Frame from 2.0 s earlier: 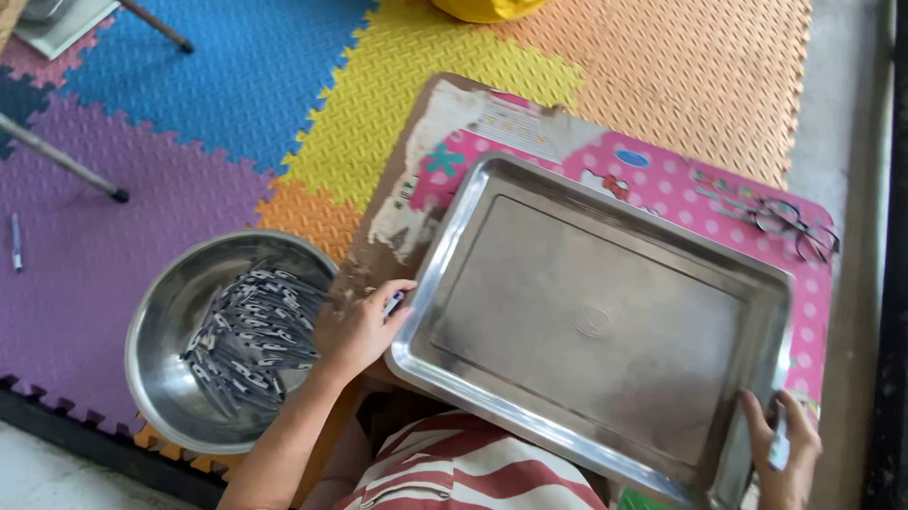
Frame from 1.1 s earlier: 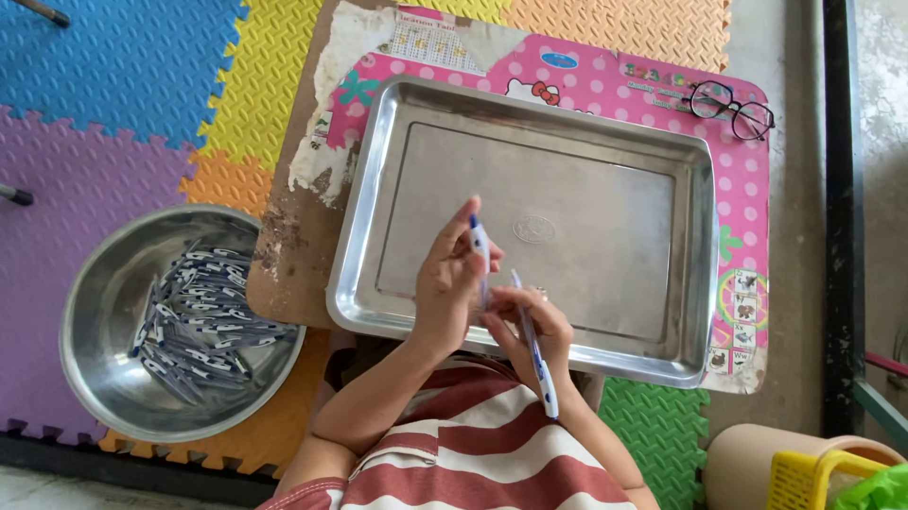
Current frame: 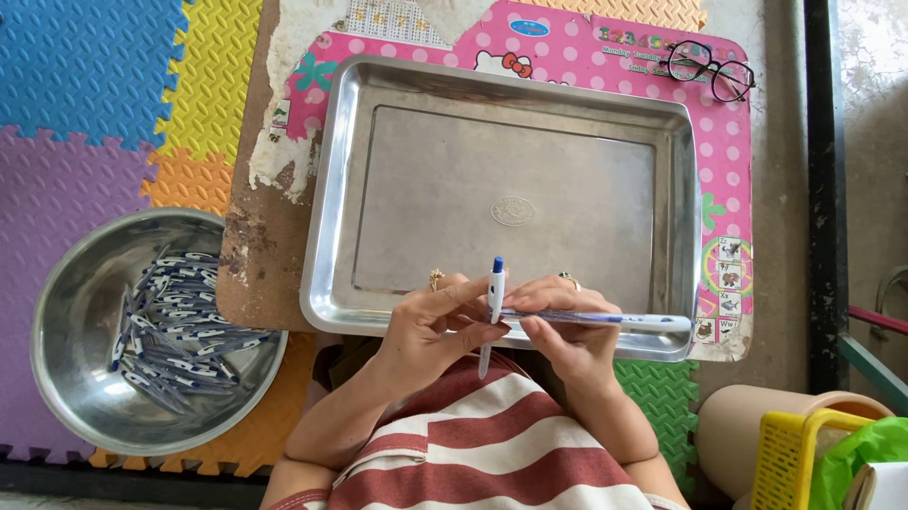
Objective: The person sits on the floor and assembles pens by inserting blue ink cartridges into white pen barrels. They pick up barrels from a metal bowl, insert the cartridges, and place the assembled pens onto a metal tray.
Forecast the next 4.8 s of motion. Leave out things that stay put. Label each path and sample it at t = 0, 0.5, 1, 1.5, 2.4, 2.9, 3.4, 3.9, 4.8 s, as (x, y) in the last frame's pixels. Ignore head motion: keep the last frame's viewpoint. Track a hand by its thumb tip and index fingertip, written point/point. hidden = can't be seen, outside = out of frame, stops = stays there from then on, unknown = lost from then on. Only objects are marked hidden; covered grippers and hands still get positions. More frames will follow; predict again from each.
rectangular metal tray: (511, 211) (511, 211) (497, 210) (485, 210) stops
complete white and blue pen: (596, 319) (627, 343) (654, 269) (561, 306) (571, 320) (632, 308) (639, 334) (564, 309) (553, 303)
white pen barrel: (491, 317) (467, 262) (376, 276) (461, 317) (440, 270) (401, 250) (443, 258) (477, 230) (485, 194)
blue pen plunger: (498, 265) (479, 232) (397, 246) (501, 284) (525, 274) (586, 268) (602, 309) stops
blue ink cartridge: hidden hidden hidden hidden hidden (502, 249) (539, 268) (520, 268) (513, 263)
left hand: (503, 335)/(501, 277) (469, 288)/(469, 249) (373, 291)/(383, 263) (460, 328)/(463, 302) (457, 273)/(467, 259) (400, 248)/(422, 243) (440, 261)/(461, 258) (492, 241)/(495, 239) (504, 204)/(480, 209)
right hand: (519, 319)/(519, 311) (595, 278)/(603, 267) (663, 255)/(675, 253) (518, 298)/(505, 255) (525, 283)/(521, 269) (596, 273)/(596, 269) (611, 293)/(599, 278) (525, 276)/(523, 272) (517, 280)/(508, 273)

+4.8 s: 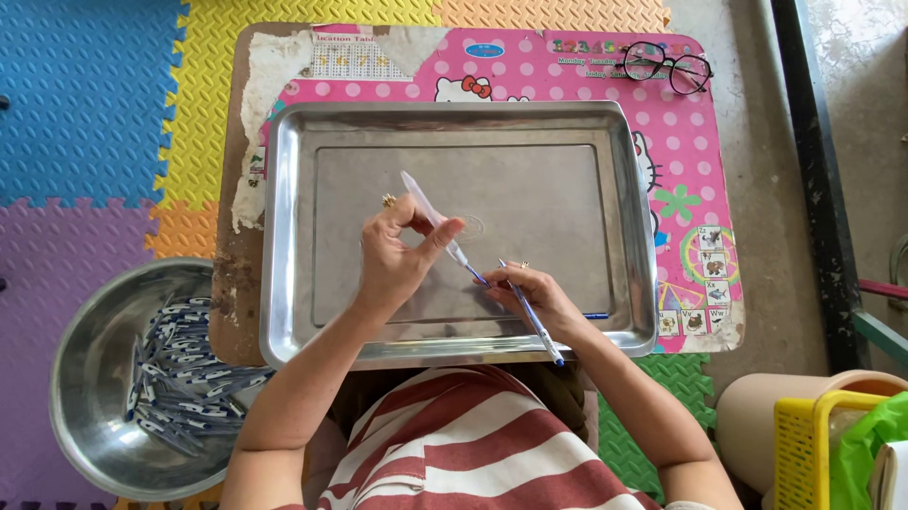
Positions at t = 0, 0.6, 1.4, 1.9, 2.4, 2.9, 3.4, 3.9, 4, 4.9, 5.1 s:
complete white and blue pen: (531, 313) (528, 313) (508, 226) (434, 348) (485, 327) (541, 324) (563, 307) (575, 325) (575, 336) (577, 348) (556, 394)
white pen barrel: (434, 218) (454, 289) (347, 174) (373, 335) (353, 336) stops
white pen barrel: hidden hidden hidden hidden hidden (79, 343) (488, 321) (469, 312) (471, 332) (480, 347) (478, 341)
blue pen plunger: hidden hidden hidden hidden hidden (85, 305) (525, 259) (466, 253) (469, 265) (492, 287) (488, 281)
blue ink cartridge: (481, 279) (489, 286) (549, 137) stops
left hand: (460, 225)/(440, 232) (452, 269)/(442, 277) (353, 167)/(353, 163) (175, 337)/(152, 332) (254, 365)/(252, 354) (91, 329)/(72, 338) (447, 335)/(463, 320) (472, 332)/(466, 285) (476, 354)/(471, 294) (483, 374)/(488, 313) (481, 372)/(485, 311)
right hand: (493, 294)/(483, 288) (500, 289)/(489, 280) (464, 187)/(447, 170) (406, 335)/(403, 318) (446, 301)/(432, 287) (500, 292)/(484, 286) (509, 288)/(501, 259) (547, 286)/(507, 252) (519, 317)/(522, 282) (506, 345)/(508, 334) (492, 353)/(488, 348)

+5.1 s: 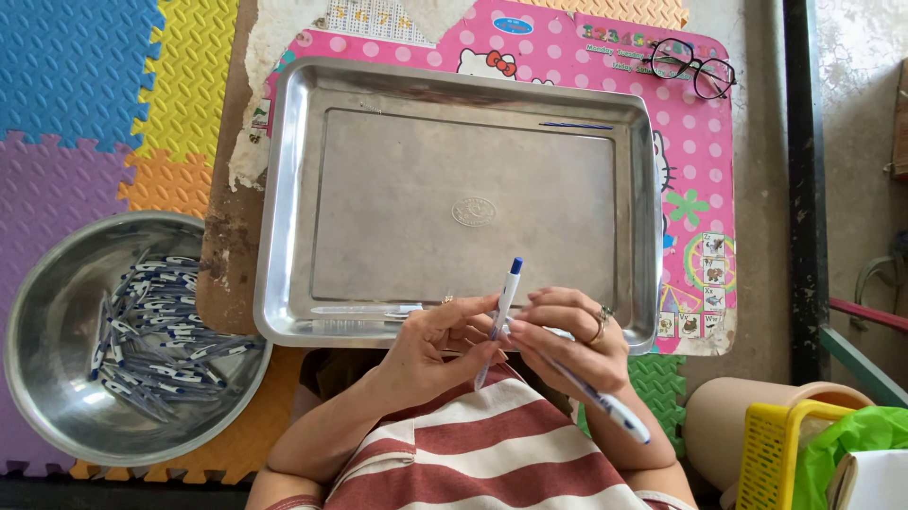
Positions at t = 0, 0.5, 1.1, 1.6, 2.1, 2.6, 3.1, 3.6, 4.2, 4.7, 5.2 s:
complete white and blue pen: (582, 385) (607, 304) (674, 260) (699, 292) (635, 342) (610, 334) (583, 331) (544, 311) (543, 295) (532, 283) (585, 152)
white pen barrel: (497, 326) (512, 338) (514, 346) (493, 324) (474, 306) (477, 306) (495, 316) (459, 264) (422, 194) (462, 266) (355, 93)
blue pen plunger: (516, 265) (515, 274) (601, 246) (618, 275) (584, 309) stops
blue ink cartridge: hidden hidden (553, 294) (549, 295) (528, 268) (529, 268) (538, 293) (501, 290) (493, 269) (510, 265) (570, 130)
left hand: (497, 357)/(508, 295) (489, 354)/(508, 301) (488, 364)/(518, 331) (461, 340)/(485, 322) (441, 319)/(459, 301) (442, 319)/(458, 301) (460, 325)/(483, 309) (459, 264)/(478, 261) (424, 186)/(444, 186) (455, 260)/(453, 255) (368, 113)/(360, 94)
right hand: (516, 339)/(513, 334) (581, 280)/(537, 268) (638, 219)/(611, 216) (651, 270)/(652, 263) (603, 330)/(596, 320) (580, 323)/(577, 312) (543, 302)/(536, 297) (498, 295)/(496, 289) (500, 278)/(495, 270) (494, 263)/(489, 263) (582, 135)/(573, 129)

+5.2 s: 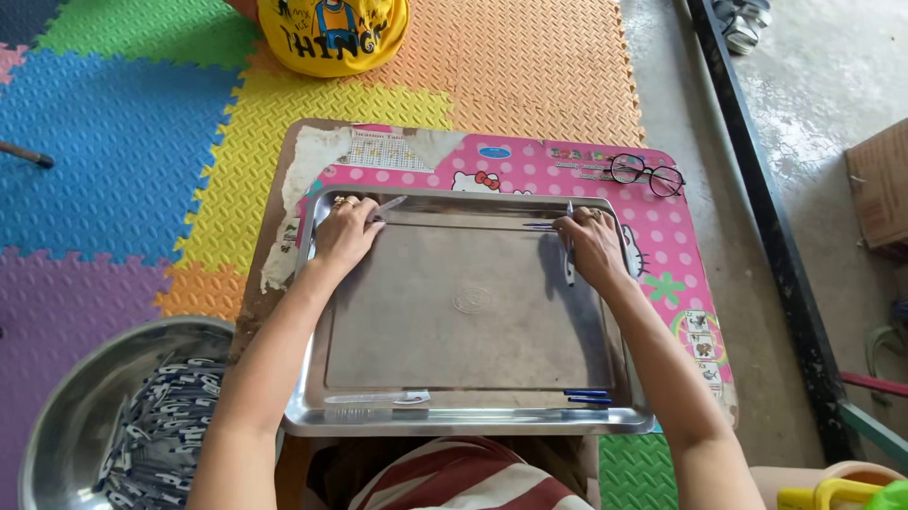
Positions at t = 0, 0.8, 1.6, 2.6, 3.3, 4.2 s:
complete white and blue pen: (569, 246) (466, 394) (436, 400) (490, 399) (583, 383) (569, 370)
white pen barrel: (375, 213) (392, 377) (386, 387) (376, 382) stops
white pen barrel: hidden hidden hidden (372, 355) (430, 352) (471, 377)
blue pen plunger: hidden hidden hidden (434, 371) (418, 288) (473, 315)
left hand: (383, 225)/(377, 211) (217, 368)/(229, 333) (249, 448)/(254, 431) (360, 362)/(307, 335) (437, 355)/(435, 306) (477, 391)/(485, 334)
right hand: (564, 233)/(556, 228) (431, 381)/(429, 370) (405, 397)/(403, 379) (443, 400)/(434, 359) (546, 350)/(522, 332) (502, 379)/(515, 361)

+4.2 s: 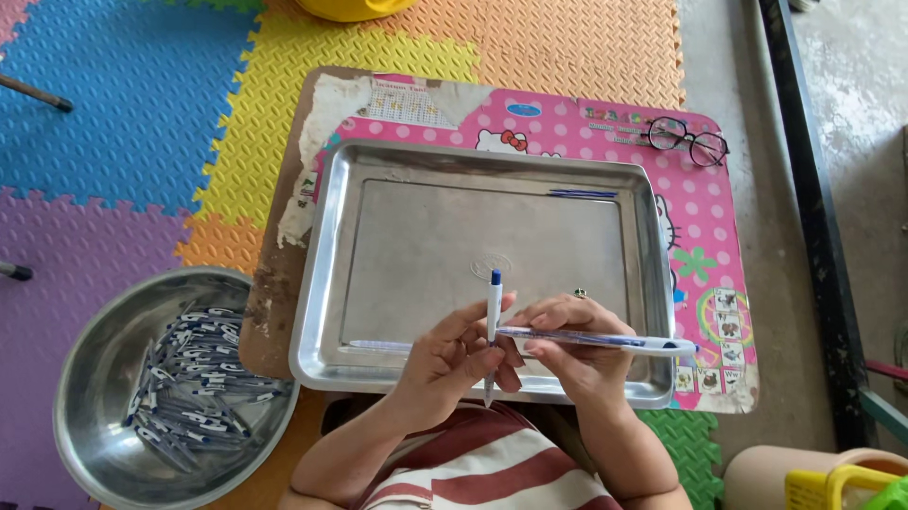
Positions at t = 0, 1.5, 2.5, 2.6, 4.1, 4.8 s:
complete white and blue pen: (596, 340) (607, 303) (625, 369) (614, 364) (627, 385) (614, 377)
white pen barrel: (491, 341) (505, 369) (475, 363) (475, 362) (469, 357) (469, 357)
blue pen plunger: (497, 278) (544, 293) (599, 342) (598, 334) (606, 355) (594, 361)
left hand: (497, 356)/(508, 298) (508, 367)/(537, 327) (477, 364)/(503, 332) (476, 364)/(500, 330) (470, 359)/(490, 327) (472, 359)/(490, 324)
right hand: (524, 345)/(539, 328) (559, 262)/(536, 282) (605, 356)/(605, 342) (587, 357)/(590, 337) (599, 378)/(600, 369) (587, 373)/(590, 356)

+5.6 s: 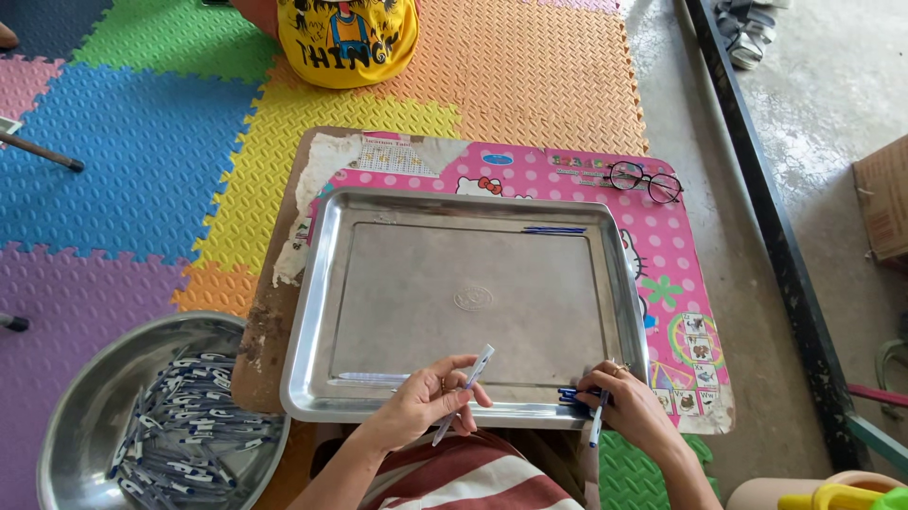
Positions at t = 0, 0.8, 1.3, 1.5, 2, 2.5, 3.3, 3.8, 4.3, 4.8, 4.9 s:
complete white and blue pen: (599, 411) (591, 392) (544, 367) (537, 388) (533, 400) (538, 415) (566, 247) (530, 277) (457, 376) (437, 392) (436, 390)
white pen barrel: (463, 395) (493, 396) (453, 305) (448, 300) (416, 275) (443, 393) (343, 219) (373, 308) (408, 366) (395, 372) (389, 371)
blue ink cartridge: hidden hidden (492, 346) (483, 356) (475, 370) (479, 397) (551, 239) stops
left hand: (469, 394)/(484, 363) (491, 411)/(505, 374) (453, 303)/(461, 292) (450, 291)/(454, 289) (415, 257)/(419, 266) (458, 382)/(449, 384) (345, 220)/(358, 212) (363, 306)/(365, 293) (168, 339)/(145, 328) (267, 431)/(234, 413) (254, 436)/(244, 422)
right hand: (582, 395)/(581, 394) (532, 376)/(529, 362) (501, 353)/(497, 347) (487, 367)/(483, 345) (483, 383)/(468, 358) (498, 408)/(475, 396) (565, 232)/(561, 230) (512, 267)/(500, 252) (436, 371)/(434, 364) (410, 397)/(408, 367) (410, 397)/(405, 359)

